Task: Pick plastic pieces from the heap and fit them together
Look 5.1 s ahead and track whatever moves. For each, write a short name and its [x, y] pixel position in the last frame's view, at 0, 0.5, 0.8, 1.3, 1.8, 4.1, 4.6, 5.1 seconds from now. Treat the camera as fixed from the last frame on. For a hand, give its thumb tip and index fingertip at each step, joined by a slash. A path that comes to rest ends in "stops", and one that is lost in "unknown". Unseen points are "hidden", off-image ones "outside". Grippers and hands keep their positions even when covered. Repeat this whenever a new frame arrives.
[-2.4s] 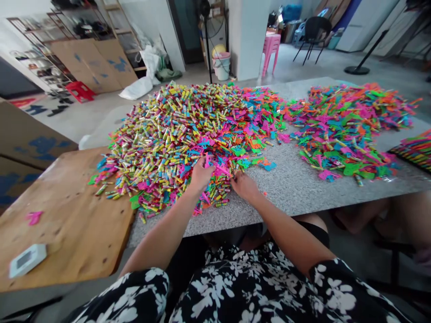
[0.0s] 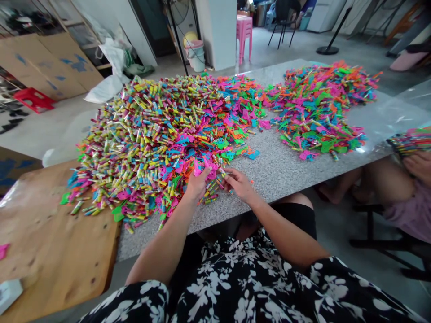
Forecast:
pink plastic toy piece: [211, 168] [212, 167] [232, 163] hidden hidden hidden hidden hidden
small foil-wrapped tube: [223, 171] [224, 172] [241, 165] hidden hidden hidden hidden hidden
left hand: [213, 166]/[210, 166] [216, 166]/[213, 166] [219, 168]/[213, 167] [208, 166]/[206, 171] [213, 164]/[210, 164] [227, 181]/[229, 174] stops
right hand: [224, 177]/[222, 172] [225, 178]/[221, 177] [244, 164]/[244, 166] [220, 179]/[224, 180] [225, 166]/[227, 166] unknown

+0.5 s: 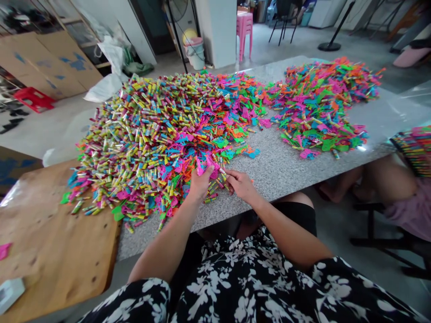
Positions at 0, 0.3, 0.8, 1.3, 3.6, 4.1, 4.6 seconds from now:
pink plastic toy piece: [211, 166] [231, 162] hidden hidden hidden hidden hidden
small foil-wrapped tube: [224, 171] [241, 164] hidden hidden hidden hidden hidden
left hand: [215, 165]/[212, 165] [218, 167]/[212, 166] [207, 165]/[205, 170] [212, 163]/[209, 163] [227, 180]/[228, 173] stops
right hand: [225, 177]/[220, 176] [244, 162]/[244, 165] [220, 178]/[224, 179] [224, 165]/[226, 165] unknown

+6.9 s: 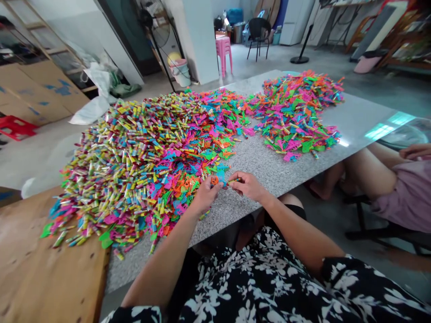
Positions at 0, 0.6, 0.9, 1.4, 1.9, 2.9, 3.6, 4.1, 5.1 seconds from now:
blue plastic toy piece: [221, 175] [272, 141] hidden hidden hidden hidden hidden hidden hidden
blue and green plastic toy piece: hidden hidden hidden [193, 177] [196, 176] [202, 177] [205, 176] [209, 175] hidden
left hand: [225, 182]/[220, 182] [224, 169]/[223, 162] [218, 170]/[218, 164] [196, 177]/[191, 179] [200, 178]/[196, 178] [208, 179]/[206, 179] [212, 177]/[209, 180] [216, 177]/[213, 177] [213, 168]/[215, 162]
right hand: [229, 184]/[229, 182] [271, 151]/[270, 149] [235, 173]/[232, 174] [210, 184]/[212, 178] [212, 182]/[214, 182] [213, 175]/[214, 177] [214, 178]/[217, 178] [221, 175]/[223, 177] [215, 179]/[215, 175]

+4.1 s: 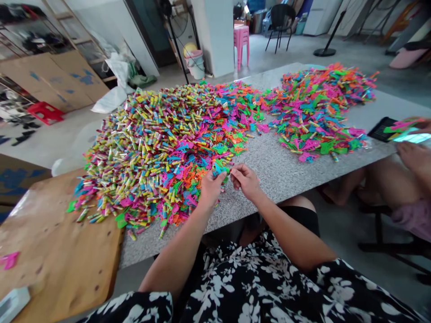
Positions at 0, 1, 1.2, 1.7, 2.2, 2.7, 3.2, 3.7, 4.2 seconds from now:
pink plastic toy piece: hidden hidden [214, 156] [208, 168] [209, 174] [210, 171] [213, 170] [255, 155] hidden
left hand: [227, 171]/[223, 171] [222, 162]/[225, 156] [216, 161]/[217, 155] [214, 171]/[210, 172] [210, 171]/[209, 171] [215, 171]/[213, 171] [219, 172]/[215, 176] [231, 167]/[229, 163] [235, 152]/[239, 148]
right hand: [232, 169]/[233, 172] [224, 174]/[224, 170] [227, 180]/[227, 176] [230, 179]/[231, 179] [232, 181]/[235, 177] [227, 176]/[227, 174] [229, 178]/[227, 176] [266, 162]/[265, 162] unknown

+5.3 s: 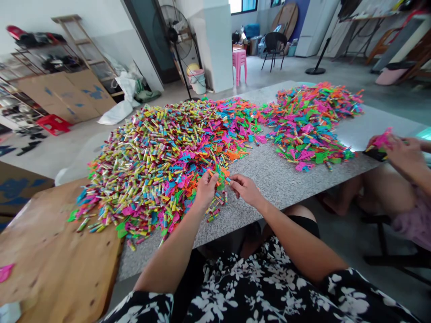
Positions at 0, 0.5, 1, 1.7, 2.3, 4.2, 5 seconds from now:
orange and green plastic toy piece: [221, 175] [243, 175] hidden hidden hidden hidden hidden
orange and green plastic toy piece: hidden hidden hidden [211, 172] [214, 171] [221, 173] hidden
left hand: [219, 173]/[216, 178] [228, 175]/[226, 176] [222, 173]/[218, 163] [219, 174]/[214, 176] [222, 174]/[218, 177] [208, 174]/[211, 177] [228, 175]/[228, 173]
right hand: [230, 181]/[228, 182] [251, 176]/[253, 179] [228, 186]/[229, 185] [229, 180]/[229, 180] [231, 176]/[230, 174] [233, 169]/[237, 173] [235, 175]/[233, 174]

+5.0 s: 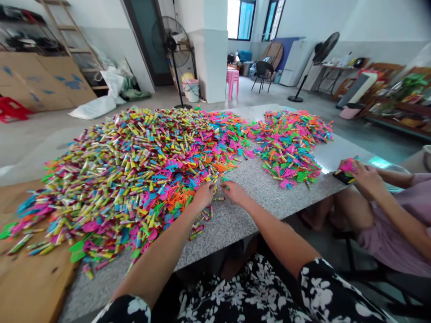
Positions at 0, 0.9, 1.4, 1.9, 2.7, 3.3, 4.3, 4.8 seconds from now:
green and blue plastic toy piece: hidden [225, 176] [227, 183] [234, 191] hidden hidden hidden hidden
small yellow foil tube: hidden [235, 185] [238, 186] [242, 192] hidden hidden hidden hidden
orange plastic toy piece: hidden hidden hidden hidden [230, 171] [225, 186] [207, 178] [177, 187]
left hand: [216, 188]/[216, 186] [228, 179]/[225, 178] [232, 187]/[228, 189] [236, 194]/[234, 193] [231, 177]/[229, 170] [226, 190]/[228, 182] [212, 179]/[210, 176] [184, 187]/[183, 189]
right hand: [224, 188]/[221, 188] [238, 187]/[238, 184] [242, 185]/[241, 185] [245, 188]/[245, 190] [246, 158]/[247, 154] [243, 170]/[242, 167] [227, 170]/[228, 162] [220, 196]/[217, 195]

